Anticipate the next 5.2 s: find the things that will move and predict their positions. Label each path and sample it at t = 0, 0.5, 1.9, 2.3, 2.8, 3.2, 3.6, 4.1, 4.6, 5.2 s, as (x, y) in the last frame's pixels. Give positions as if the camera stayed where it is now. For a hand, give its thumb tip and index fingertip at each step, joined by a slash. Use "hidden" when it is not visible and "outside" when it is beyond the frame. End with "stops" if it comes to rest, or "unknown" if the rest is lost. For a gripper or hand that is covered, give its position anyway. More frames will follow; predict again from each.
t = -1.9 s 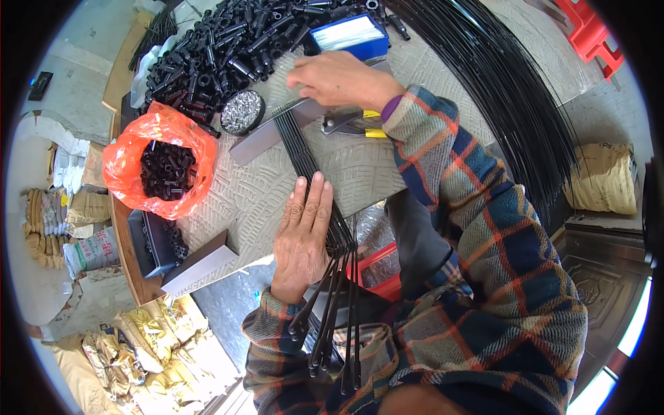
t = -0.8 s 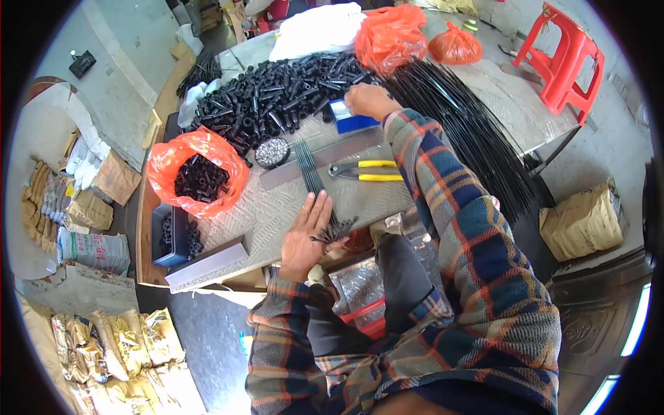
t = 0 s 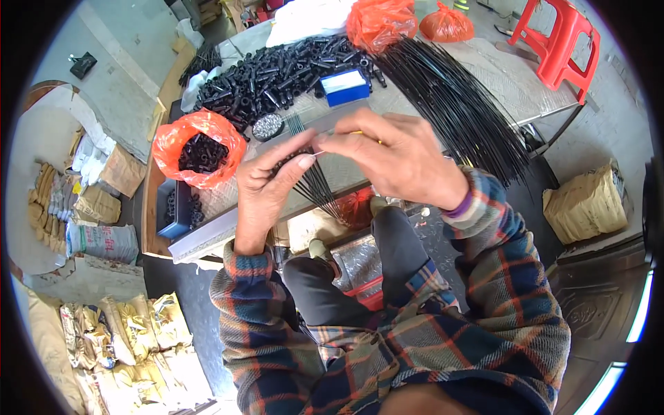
bundle of black umbrella ribs: (314, 187) (311, 183) (313, 197) (340, 215) (322, 231) (329, 248) (344, 257) (349, 304) (347, 280) (342, 294)
thin silver wire: (316, 155) (305, 150) (285, 185) hidden hidden hidden hidden hidden (325, 242) (313, 246)
long black plastic umbrella top cap: (380, 78) (380, 78) (380, 78) (380, 78) (380, 78) (380, 78) (380, 78) (380, 78) (380, 75) (277, 157)
left hand: (310, 163)/(307, 130) (306, 162)/(308, 137) (328, 202)/(312, 166) (337, 208)/(337, 174) (274, 229)/(255, 213) (344, 281)/(337, 269) (359, 293)/(352, 289) (327, 296)/(351, 279) (336, 245)/(346, 245) (327, 247)/(336, 248)
right hand: (362, 143)/(328, 137) (342, 146)/(314, 140) (316, 177)/(291, 162) (396, 261)/(387, 260) (445, 274)/(437, 250) (370, 309)/(359, 306) (359, 294)/(356, 290) (348, 261)/(319, 256) (388, 82)/(390, 75) (273, 163)/(277, 154)

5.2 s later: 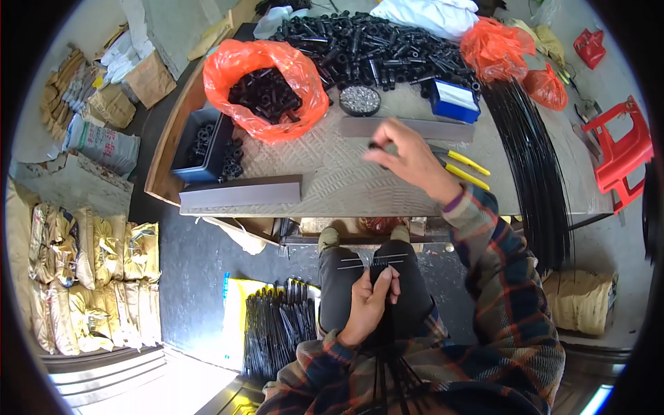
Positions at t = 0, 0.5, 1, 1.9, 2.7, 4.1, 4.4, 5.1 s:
bundle of black umbrella ribs: (385, 327) (386, 337) (398, 340) (414, 362) (412, 357) (413, 349) stops
thin silver wire: (371, 264) (364, 266) (390, 266) (418, 297) (415, 297) (401, 296) (392, 300) (384, 299)
long black plastic umbrella top cap: (375, 147) (398, 183) (422, 225) (415, 256) (414, 266) (427, 303) (424, 313) (412, 306)
short black plastic umbrella runner: hidden (306, 108) (398, 247) (403, 287) (403, 296) (381, 291) (373, 293) (371, 294)
left hand: (388, 271)/(395, 275) (392, 272)/(400, 278) (380, 268)/(395, 267) (406, 312)/(394, 290) (405, 310)/(390, 297) (387, 313)/(372, 296) (380, 315)/(367, 301) (373, 316)/(371, 297)
right hand: (367, 152)/(375, 143) (322, 105)/(321, 100) (396, 239)/(386, 228) (396, 286)/(398, 274) (393, 300)/(399, 283) (397, 318)/(395, 306) (395, 321)/(395, 303) (390, 318)/(386, 308)

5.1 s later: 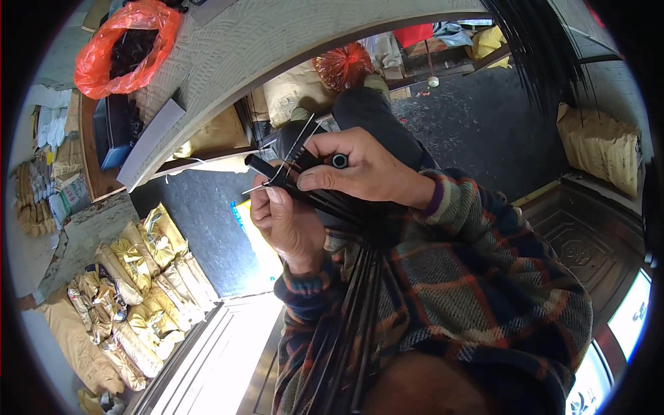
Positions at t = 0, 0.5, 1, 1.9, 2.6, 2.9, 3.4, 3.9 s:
bundle of black umbrella ribs: (368, 228) (363, 238) (361, 248) (363, 245) (358, 245) (360, 238) (364, 234) (364, 232)
thin silver wire: (287, 166) (317, 146) (313, 152) (307, 154) (304, 151) (281, 172) (272, 176) (273, 178)
long black plastic umbrella top cap: (339, 161) (305, 83) (270, 119) (267, 125) (266, 129) (234, 161) (221, 170) (218, 175)
short black plastic umbrella runner: (264, 167) (299, 142) hidden hidden hidden hidden hidden hidden
left hand: (271, 195)/(273, 170) (307, 165)/(302, 132) (313, 168)/(300, 137) (312, 163)/(290, 135) (291, 178)/(284, 149) (258, 199)/(267, 159) (249, 206)/(258, 154) (251, 213)/(256, 162)
right hand: (301, 189)/(301, 176) (312, 16)/(275, 46) (264, 143)/(235, 107) (251, 148)/(241, 105) (296, 174)/(294, 73) (290, 189)/(290, 158) (285, 190)/(282, 182) (285, 202)/(290, 191)

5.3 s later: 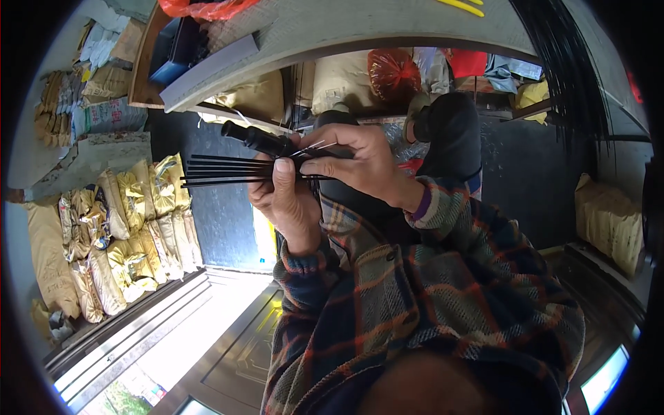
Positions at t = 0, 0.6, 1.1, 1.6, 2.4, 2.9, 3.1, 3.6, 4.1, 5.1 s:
bundle of black umbrella ribs: (316, 176) (316, 184) (316, 178) (312, 181) (314, 177) (309, 184) (308, 185) (302, 188) (307, 198) (311, 178)
thin silver wire: (307, 150) (297, 158) (305, 155) (301, 158) (298, 151) (295, 162) (294, 165) (299, 173) (307, 180) (352, 165)
long black plastic umbrella top cap: (256, 139) (252, 148) (254, 150) (251, 154) (252, 151) (247, 164) (247, 165) (252, 176) (261, 189) (316, 159)
left hand: (282, 162)/(274, 138) (281, 173)/(268, 151) (278, 170)/(274, 143) (272, 173)/(272, 150) (272, 174)/(278, 148) (265, 179)/(281, 150) (261, 184)/(282, 152) (266, 195)/(294, 165) (276, 215)/(300, 171) (362, 159)/(347, 152)
right hand: (307, 170)/(302, 150) (306, 173)/(311, 162) (305, 175)/(309, 157) (307, 176)/(306, 160) (306, 170)/(310, 155) (301, 179)/(304, 165) (301, 180)/(304, 166) (302, 192)/(311, 172) (309, 190)/(304, 154) outside

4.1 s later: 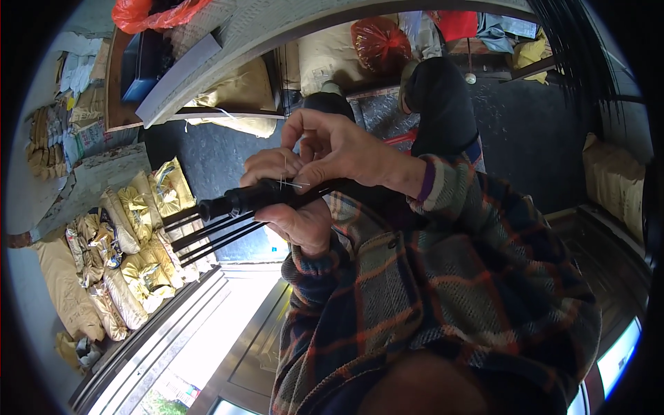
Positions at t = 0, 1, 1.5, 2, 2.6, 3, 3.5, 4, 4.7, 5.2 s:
bundle of black umbrella ribs: (290, 202) (295, 177) (312, 198) (331, 195) (329, 151) (347, 166) (340, 222) (321, 215) (332, 199) (308, 196)
thin silver wire: (290, 181) (338, 157) (362, 185) (376, 181) (370, 142) (385, 151) (383, 192) (372, 186) (374, 168) (354, 168)
long black plastic umbrella top cap: (239, 201) (297, 155) (334, 186) (353, 182) (348, 134) (367, 149) (364, 200) (342, 193) (351, 178) (326, 175)
yellow-handled pliers: hidden hidden (391, 134) (399, 122) (432, 123) (437, 140) (451, 195) (443, 182) (437, 155) (423, 152)
left hand: (256, 229)/(280, 171) (349, 148)/(330, 143) (373, 181)/(361, 173) (383, 176)/(374, 161) (365, 139)/(352, 129) (377, 155)/(364, 137) (395, 227)/(400, 165) (385, 224)/(374, 126) (401, 199)/(389, 140) (385, 202)/(371, 141)
right hand: (295, 190)/(286, 150) outside (445, 88)/(408, 73) (434, 60)/(421, 51) (452, 94)/(444, 99) (477, 135)/(458, 129) (506, 240)/(453, 190) (475, 197)/(453, 179) (485, 168)/(476, 150) (481, 193)/(439, 150)

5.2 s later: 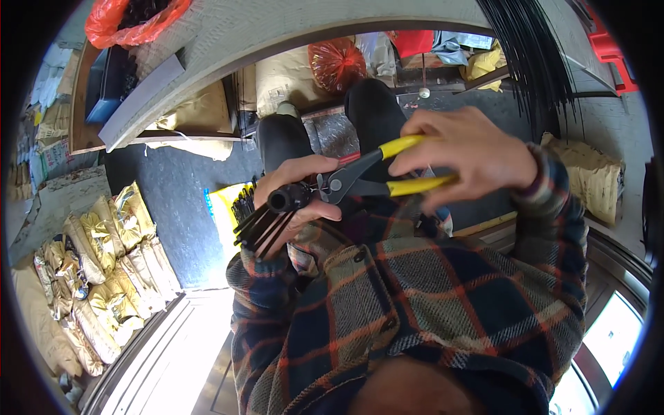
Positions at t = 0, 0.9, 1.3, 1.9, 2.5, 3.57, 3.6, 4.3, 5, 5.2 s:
bundle of black umbrella ribs: (272, 220) (282, 193) (245, 153) (217, 218) (219, 214) (225, 240) (228, 246) (225, 233) (234, 196) (219, 186)
thin silver wire: (315, 190) (329, 184) (296, 175) (223, 201) (227, 193) (261, 215) (263, 220) (269, 197) hidden hidden
long black plastic umbrella top cap: (288, 198) (308, 180) (272, 153) (180, 225) (183, 212) (208, 240) (211, 247) (223, 216) (228, 169) (227, 145)
yellow-handled pliers: (382, 171) (396, 181) (348, 207) (250, 128) (292, 124) (330, 183) (333, 191) (335, 172) (341, 161) (339, 185)
left hand: (347, 221)/(331, 163) (316, 221)/(317, 135) (219, 199)/(316, 136) (249, 190)/(187, 150) (257, 179)/(197, 129) (291, 213)/(236, 140) (291, 234)/(250, 153) (287, 236)/(274, 168) (212, 207)/(271, 143) (191, 195)/(281, 136)
right hand: (439, 204)/(396, 168) (432, 207)/(426, 190) (395, 226)/(397, 260) (283, 141)/(257, 128) (305, 68)/(265, 59) (361, 183)/(338, 160) (373, 200)/(343, 175) (385, 192)/(355, 160) (377, 176)/(362, 153) (375, 203)/(382, 212)

